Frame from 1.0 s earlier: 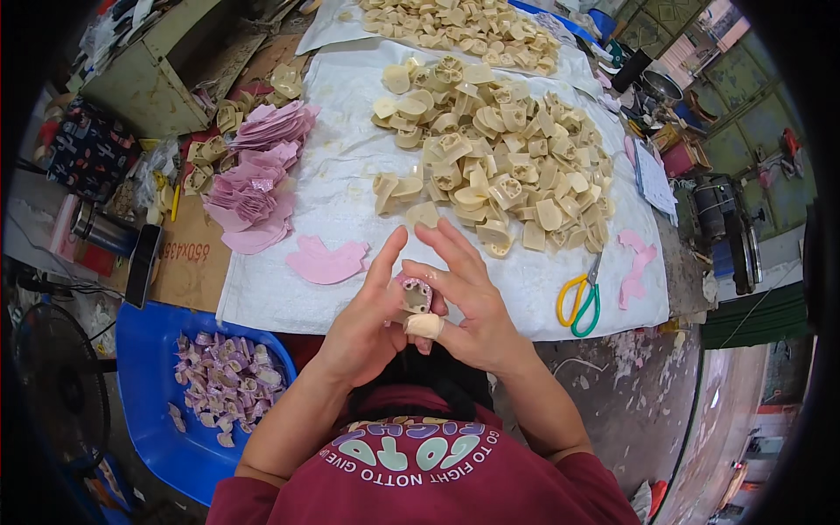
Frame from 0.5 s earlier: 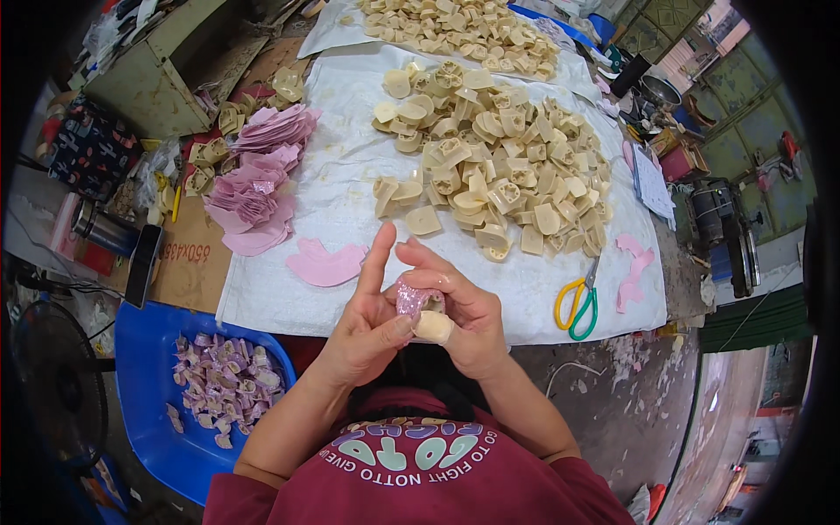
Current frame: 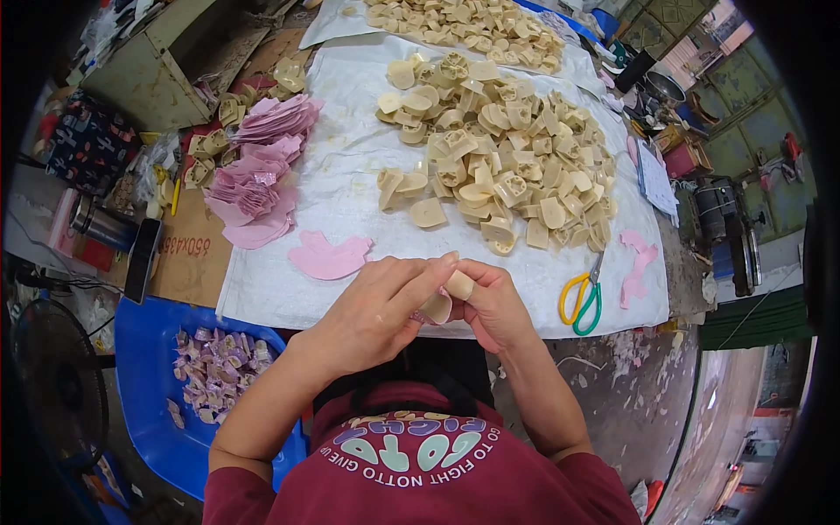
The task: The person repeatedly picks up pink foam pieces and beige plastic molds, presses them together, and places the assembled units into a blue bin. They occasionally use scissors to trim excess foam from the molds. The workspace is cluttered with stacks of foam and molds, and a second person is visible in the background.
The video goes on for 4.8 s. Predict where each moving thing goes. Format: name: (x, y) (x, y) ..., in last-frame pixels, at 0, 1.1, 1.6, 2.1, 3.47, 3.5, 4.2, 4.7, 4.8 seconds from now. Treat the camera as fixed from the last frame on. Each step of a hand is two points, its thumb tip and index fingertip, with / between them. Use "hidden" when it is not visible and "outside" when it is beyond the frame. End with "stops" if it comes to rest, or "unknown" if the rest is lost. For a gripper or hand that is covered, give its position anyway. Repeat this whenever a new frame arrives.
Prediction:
mold wrapped in glittery pink foam: (436, 306) (430, 277) (430, 270) (440, 273) (372, 290) (375, 291) (263, 327) hidden hidden
left hand: (412, 315)/(452, 252) (441, 292)/(416, 262) (442, 283)/(419, 270) (426, 285)/(433, 247) (358, 244)/(393, 275) (355, 244)/(394, 276) (242, 303)/(268, 317) (271, 321)/(257, 303) (337, 317)/(332, 302)
right hand: (452, 275)/(433, 269) (456, 259)/(435, 245) (452, 268)/(434, 239) (455, 269)/(430, 284) (396, 290)/(395, 278) (399, 291)/(396, 278) (340, 295)/(335, 262) (360, 274)/(355, 267) (360, 270)/(355, 261)

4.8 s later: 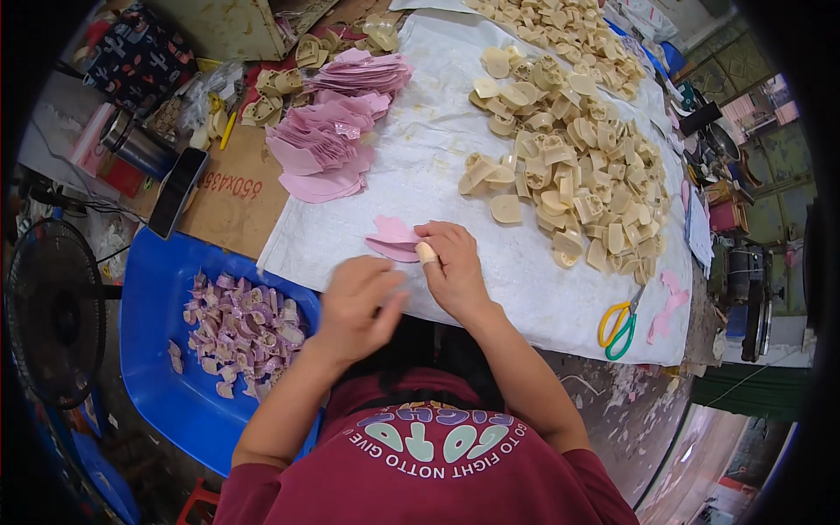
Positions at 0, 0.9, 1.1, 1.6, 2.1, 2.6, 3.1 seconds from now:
flat pink foam piece: (396, 241) (421, 259) (411, 243) (450, 214) (473, 230) (479, 257) (486, 256)
beige plastic mold: (505, 209) (498, 208) (499, 231) (437, 282) (455, 295) (499, 298) (494, 290)
left hand: (395, 294)/(396, 277) (408, 235)/(422, 232) (387, 222)/(409, 211) (416, 204)/(440, 187) (440, 217)/(456, 203) (461, 251)/(488, 229) (468, 261)/(485, 233)
right hand: (425, 250)/(420, 238) (504, 227)/(504, 194) (505, 240)/(510, 205) (436, 309)/(457, 257) (466, 314)/(468, 268) (505, 306)/(526, 287) (503, 303)/(520, 276)

